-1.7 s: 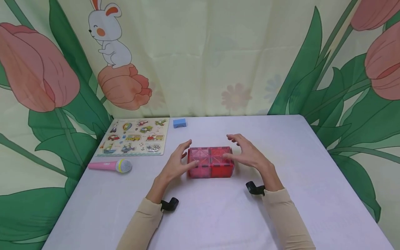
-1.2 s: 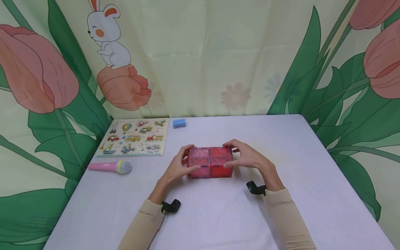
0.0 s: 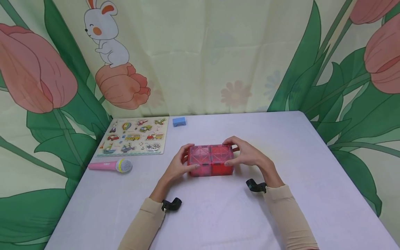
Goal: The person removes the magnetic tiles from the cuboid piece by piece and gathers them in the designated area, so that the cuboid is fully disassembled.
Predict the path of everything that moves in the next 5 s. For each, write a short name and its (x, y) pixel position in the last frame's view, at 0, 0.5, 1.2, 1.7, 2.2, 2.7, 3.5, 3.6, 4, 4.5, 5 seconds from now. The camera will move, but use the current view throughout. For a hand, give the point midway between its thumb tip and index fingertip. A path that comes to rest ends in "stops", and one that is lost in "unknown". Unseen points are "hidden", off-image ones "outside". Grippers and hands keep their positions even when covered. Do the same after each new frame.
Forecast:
pink square magnetic tile: (221, 153) (221, 154) (221, 154) (221, 152) (221, 151) (223, 144) (234, 127) (235, 126) (235, 125) (238, 125) (239, 123)
right hand: (226, 154) (225, 154) (225, 154) (227, 153) (226, 151) (229, 142) (243, 123) (243, 123) (244, 124) (247, 125) (249, 125)

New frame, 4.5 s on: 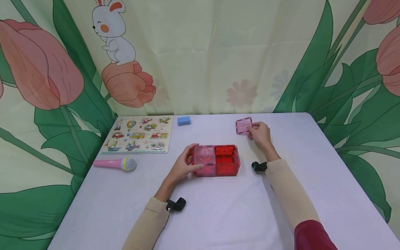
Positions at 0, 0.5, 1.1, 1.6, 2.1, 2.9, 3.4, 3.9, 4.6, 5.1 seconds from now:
right hand: (252, 126) (255, 126) (254, 126) (253, 126) (254, 124) (252, 125) (243, 132) (237, 141) (235, 151) (236, 152)

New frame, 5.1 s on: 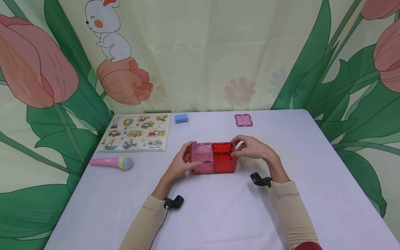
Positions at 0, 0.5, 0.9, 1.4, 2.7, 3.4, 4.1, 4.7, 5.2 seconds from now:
pink square magnetic tile: (236, 157) (236, 156) (237, 154) (240, 156) (242, 154) (240, 149) (244, 136) (261, 123) (265, 122)
right hand: (234, 150) (236, 150) (237, 152) (245, 156) (248, 150) (249, 149) (254, 136) (271, 123) (274, 121)

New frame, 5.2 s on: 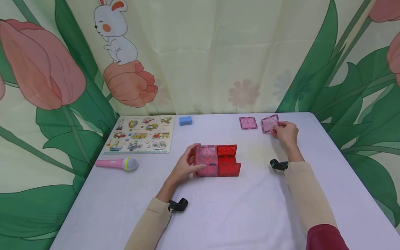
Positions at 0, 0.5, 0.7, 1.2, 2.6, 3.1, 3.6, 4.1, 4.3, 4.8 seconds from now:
right hand: (279, 124) (280, 125) (279, 125) (279, 126) (281, 125) (279, 122) (274, 119) (267, 118) (264, 119) (254, 125)

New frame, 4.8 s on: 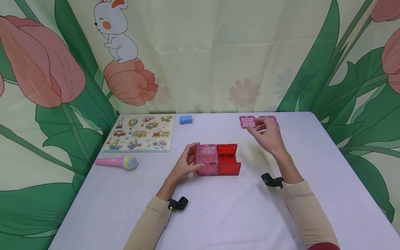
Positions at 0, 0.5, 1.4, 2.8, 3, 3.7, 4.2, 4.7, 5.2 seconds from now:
right hand: (254, 124) (243, 135) (231, 157) (239, 169) (239, 170) (240, 171) (243, 170) (243, 167) (241, 159)

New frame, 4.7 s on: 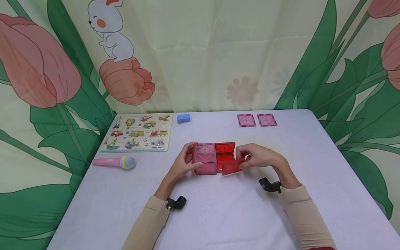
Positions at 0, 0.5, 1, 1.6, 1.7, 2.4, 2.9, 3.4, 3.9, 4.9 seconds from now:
red square magnetic tile: (233, 167) (232, 161) (235, 156) (239, 151) (241, 148) (252, 134) (259, 126) (275, 116) (286, 114) (289, 120)
right hand: (241, 165) (239, 157) (241, 153) (246, 151) (248, 148) (259, 135) (266, 128) (282, 118) (294, 114) (300, 119)

